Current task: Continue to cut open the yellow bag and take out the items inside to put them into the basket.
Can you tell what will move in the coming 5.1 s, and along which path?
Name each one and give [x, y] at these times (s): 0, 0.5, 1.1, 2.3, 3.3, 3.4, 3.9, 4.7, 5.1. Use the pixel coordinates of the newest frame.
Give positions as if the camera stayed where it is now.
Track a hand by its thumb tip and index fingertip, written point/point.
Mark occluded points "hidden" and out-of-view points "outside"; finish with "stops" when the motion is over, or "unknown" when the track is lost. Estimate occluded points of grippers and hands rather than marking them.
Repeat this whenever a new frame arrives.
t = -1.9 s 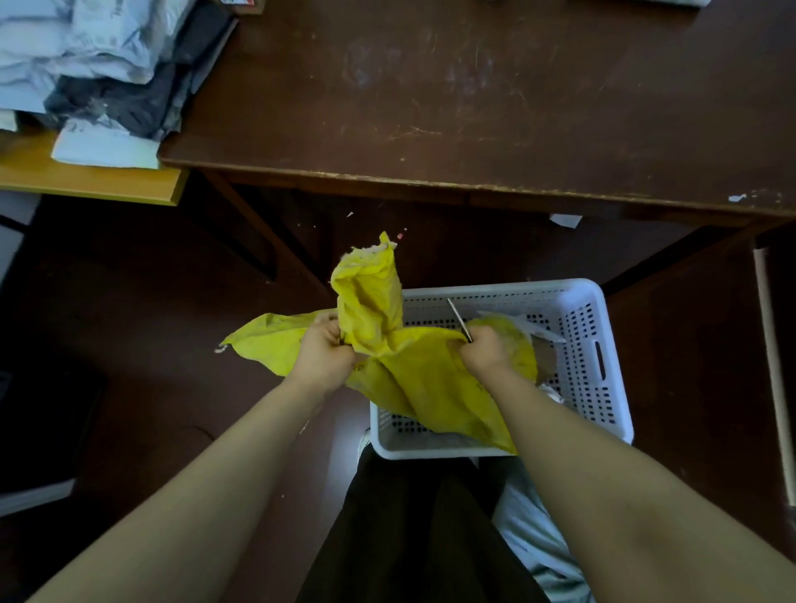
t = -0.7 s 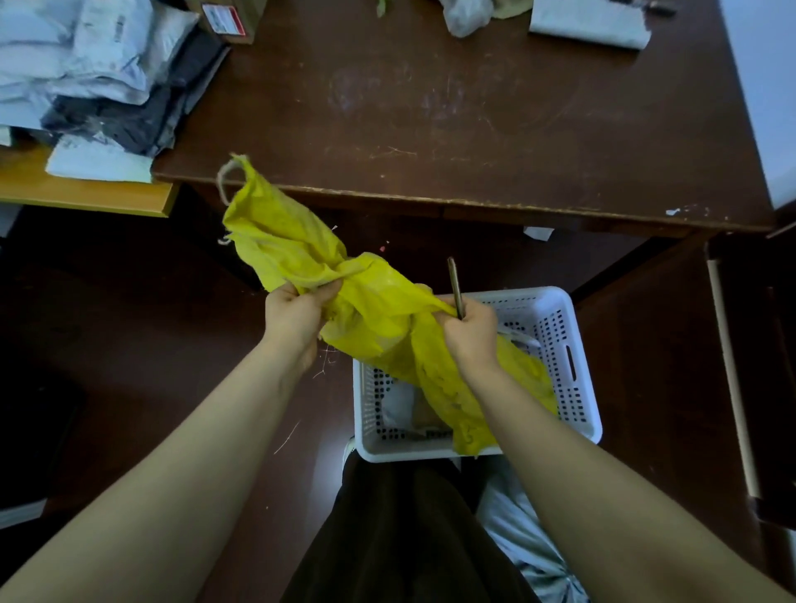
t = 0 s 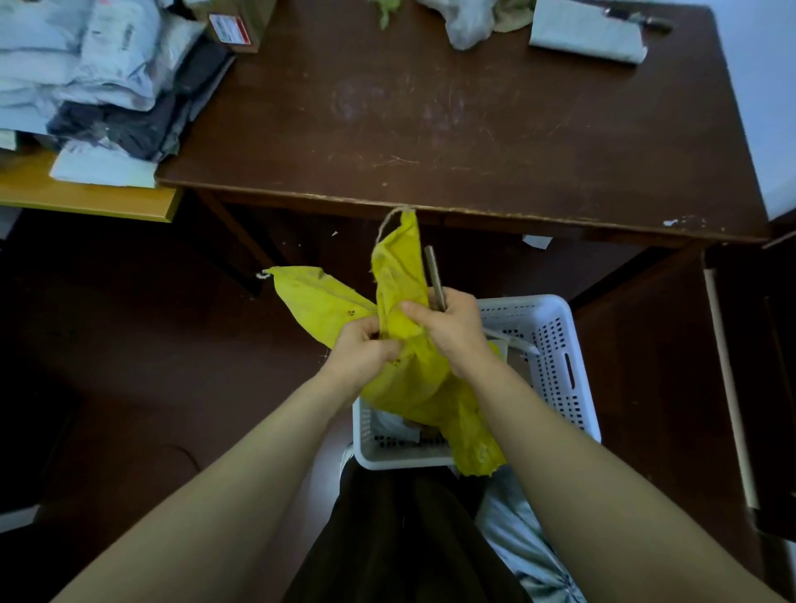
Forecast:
yellow woven bag: [404, 361] [442, 355] [491, 353] [509, 304] [572, 426] [511, 441] [513, 469] [498, 433] [531, 432]
metal utility knife: [435, 281] [522, 280] [600, 242] [727, 223] outside outside outside [621, 301] [670, 289]
left hand: [399, 356]/[407, 342] [330, 332]/[359, 287] [437, 291]/[418, 287] [359, 296]/[362, 252] [318, 99]/[352, 122] [337, 216]/[357, 219] [289, 240]/[285, 268] [394, 301]/[386, 301] [272, 271]/[294, 243]
right hand: [398, 306]/[407, 304] [477, 312]/[495, 312] [553, 247]/[555, 262] [656, 223]/[660, 233] outside outside outside [596, 358]/[603, 307] [711, 327]/[678, 315]

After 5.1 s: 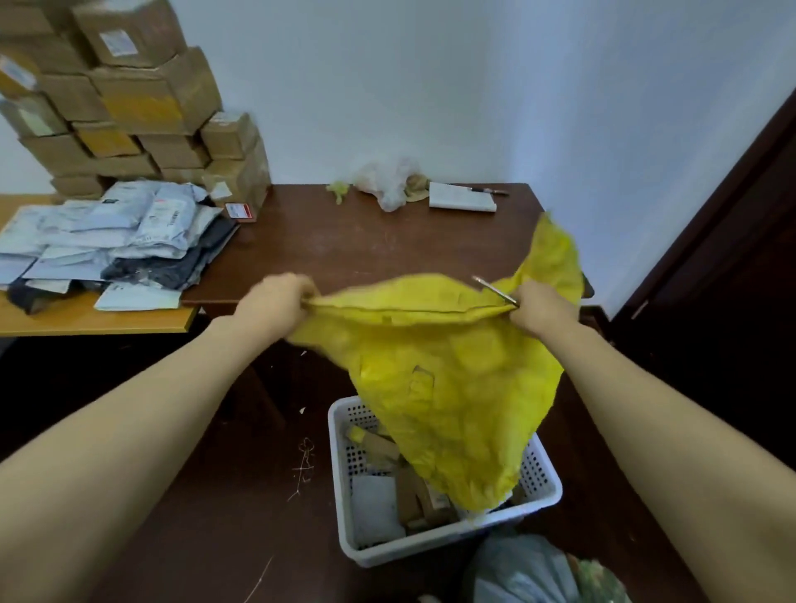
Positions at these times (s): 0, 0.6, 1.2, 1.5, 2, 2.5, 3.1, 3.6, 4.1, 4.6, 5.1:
yellow woven bag: [454, 379] [419, 379] [415, 374] [403, 317] [419, 369] [422, 416] [400, 432] [384, 414] [383, 445] [403, 380] [413, 448]
metal utility knife: [500, 293] [492, 271] [483, 244] [479, 281] [469, 280] [461, 274] [465, 280] [455, 297] [478, 282] [464, 295] [452, 312]
left hand: [303, 304]/[312, 292] [355, 291]/[337, 322] [411, 307]/[403, 309] [367, 264]/[385, 248] [348, 280]/[350, 220] [381, 320]/[372, 326] [413, 418]/[424, 298] [388, 334]/[392, 324] [412, 402]/[417, 276] [400, 347]/[403, 329] [420, 358]/[416, 308]
right hand: [521, 306]/[510, 307] [526, 331]/[530, 327] [443, 256]/[437, 273] [439, 326]/[459, 269] [427, 309]/[440, 288] [422, 319]/[434, 239] [434, 318]/[449, 312] [415, 339]/[433, 268] [444, 321]/[457, 304] [441, 311]/[454, 325] [429, 356]/[436, 315]

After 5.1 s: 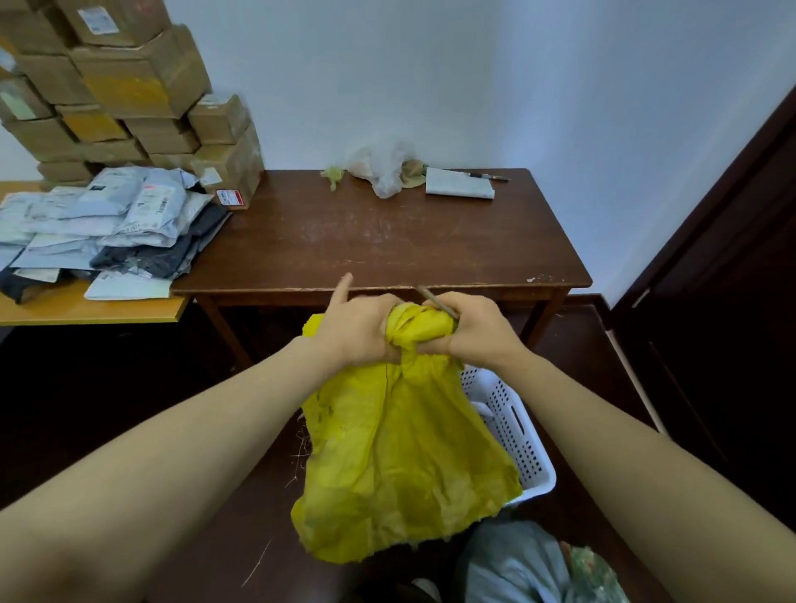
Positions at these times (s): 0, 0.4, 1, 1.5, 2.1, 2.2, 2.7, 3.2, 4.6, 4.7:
yellow woven bag: [398, 441] [362, 397] [366, 410] [403, 355] [410, 364] [419, 366] [463, 367] [611, 540] hidden hidden
metal utility knife: [439, 303] [484, 286] [427, 325] [484, 284] [471, 311] [482, 315] [585, 382] outside hidden hidden
left hand: [406, 351]/[403, 299] [424, 386]/[397, 273] [406, 343]/[397, 316] [432, 356]/[345, 287] [421, 345]/[373, 291] [433, 348]/[381, 290] [493, 381]/[415, 296] outside/[611, 431] unknown
right hand: [415, 349]/[423, 307] [441, 314]/[480, 323] [411, 377]/[410, 285] [435, 312]/[445, 294] [439, 366]/[454, 281] [439, 364]/[457, 294] [518, 381]/[519, 367] outside unknown

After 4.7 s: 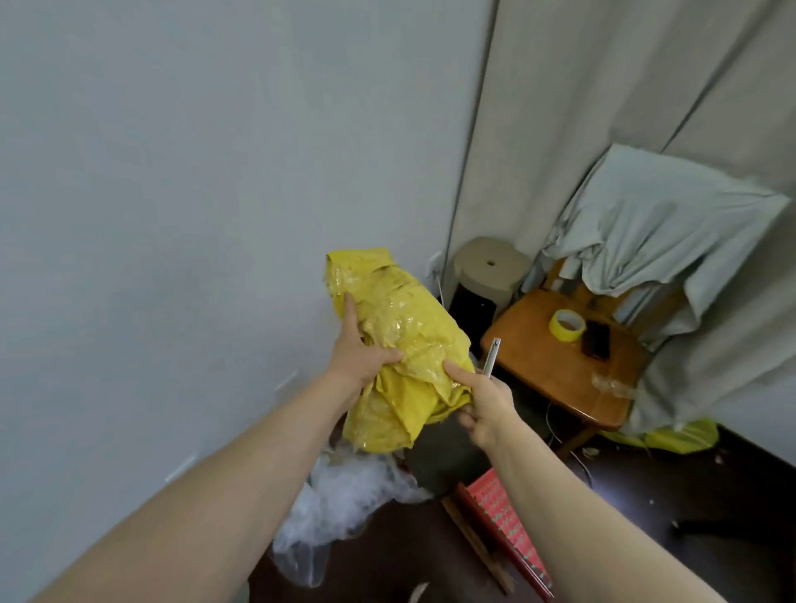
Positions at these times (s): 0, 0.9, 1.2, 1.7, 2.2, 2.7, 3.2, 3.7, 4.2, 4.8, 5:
yellow woven bag: [398, 346] [482, 192] [498, 198] [500, 223] [512, 198] [517, 201] hidden hidden hidden hidden hidden
metal utility knife: [490, 361] [523, 229] [531, 232] [518, 255] [562, 255] [616, 305] outside outside hidden hidden hidden
left hand: [406, 353]/[346, 293] [476, 218]/[469, 213] [489, 226]/[484, 225] [500, 259]/[505, 249] [526, 245]/[530, 235] [596, 285]/[608, 285] [639, 585]/[678, 598] outside unknown
right hand: [441, 368]/[460, 378] [494, 227]/[503, 237] [509, 229]/[516, 235] [506, 255]/[512, 255] [544, 252]/[549, 256] [589, 298]/[592, 296] outside outside unknown

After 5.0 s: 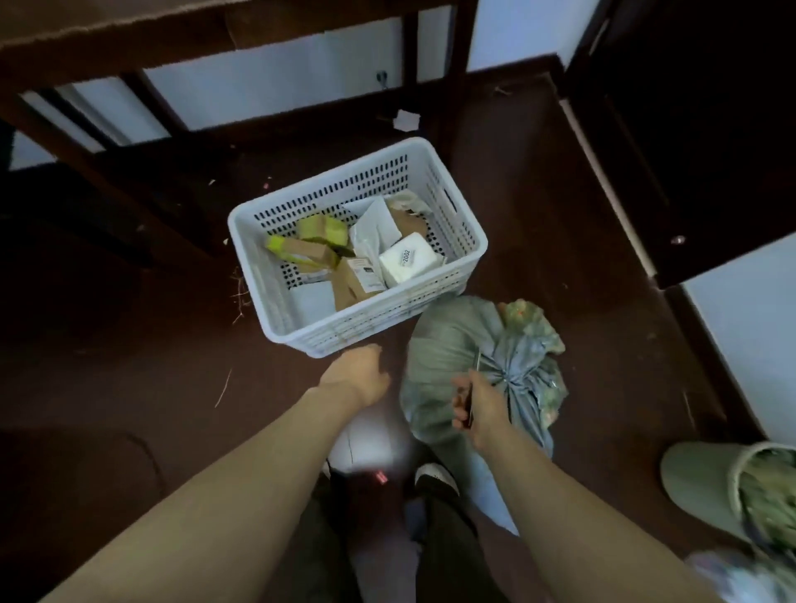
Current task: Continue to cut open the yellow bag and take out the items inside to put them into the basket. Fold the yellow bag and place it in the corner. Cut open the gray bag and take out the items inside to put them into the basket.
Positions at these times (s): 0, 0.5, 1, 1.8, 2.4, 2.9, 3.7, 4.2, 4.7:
metal utility knife: [473, 390] [501, 378] [512, 354] [430, 319] [466, 349] [462, 339] [462, 344] [462, 334] [464, 347]
gray woven bag: [483, 383] [485, 389] [488, 388] [436, 368] [437, 379] stops
left hand: [383, 370]/[378, 350] [441, 361]/[441, 343] [453, 379]/[476, 340] [388, 375]/[388, 369] [432, 355]/[431, 339] [446, 354]/[442, 326] [442, 359]/[445, 335] [445, 352]/[437, 338] [442, 344]/[427, 347]
right hand: [465, 379]/[450, 387] [490, 384]/[489, 388] [498, 368]/[512, 367] [410, 336]/[417, 321] [459, 353]/[457, 347] [460, 351]/[459, 343] [463, 341]/[458, 342] [467, 338]/[458, 346] [432, 356]/[451, 349]

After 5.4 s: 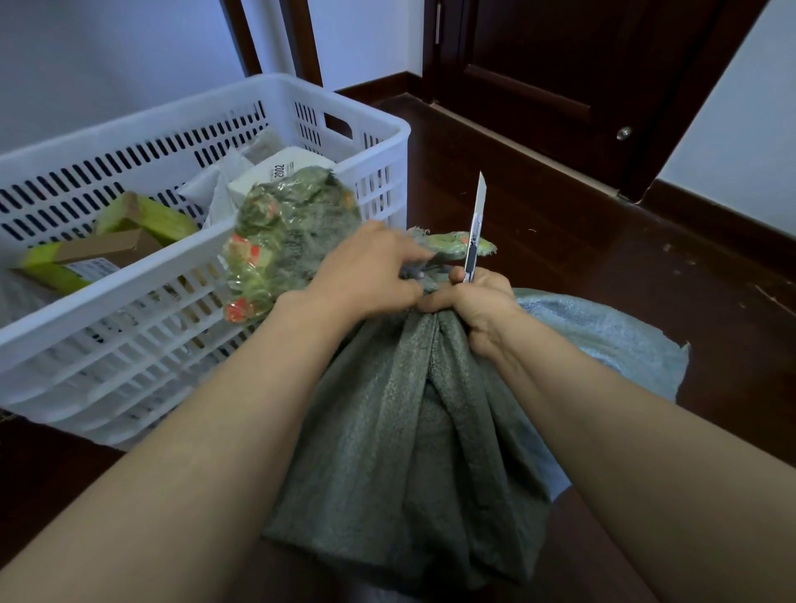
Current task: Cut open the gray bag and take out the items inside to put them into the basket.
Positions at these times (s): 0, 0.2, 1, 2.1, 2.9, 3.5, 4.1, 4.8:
metal utility knife: [474, 239] [471, 235] [439, 248] [418, 300] [450, 281] [439, 263] [425, 263] [469, 277]
gray woven bag: [423, 404] [418, 401] [414, 405] [417, 429] [413, 416] [410, 415] [409, 414] [411, 421]
left hand: [414, 277]/[439, 248] [417, 294]/[422, 265] [383, 308]/[377, 282] [384, 328]/[387, 309] [389, 325]/[410, 287] [402, 327]/[405, 303] stops
right hand: [412, 312]/[452, 281] [408, 320]/[448, 282] [402, 314]/[418, 290] [392, 334]/[417, 336] [432, 305]/[445, 308] [414, 319]/[415, 285] [405, 299]/[405, 298] [435, 252]/[438, 287]

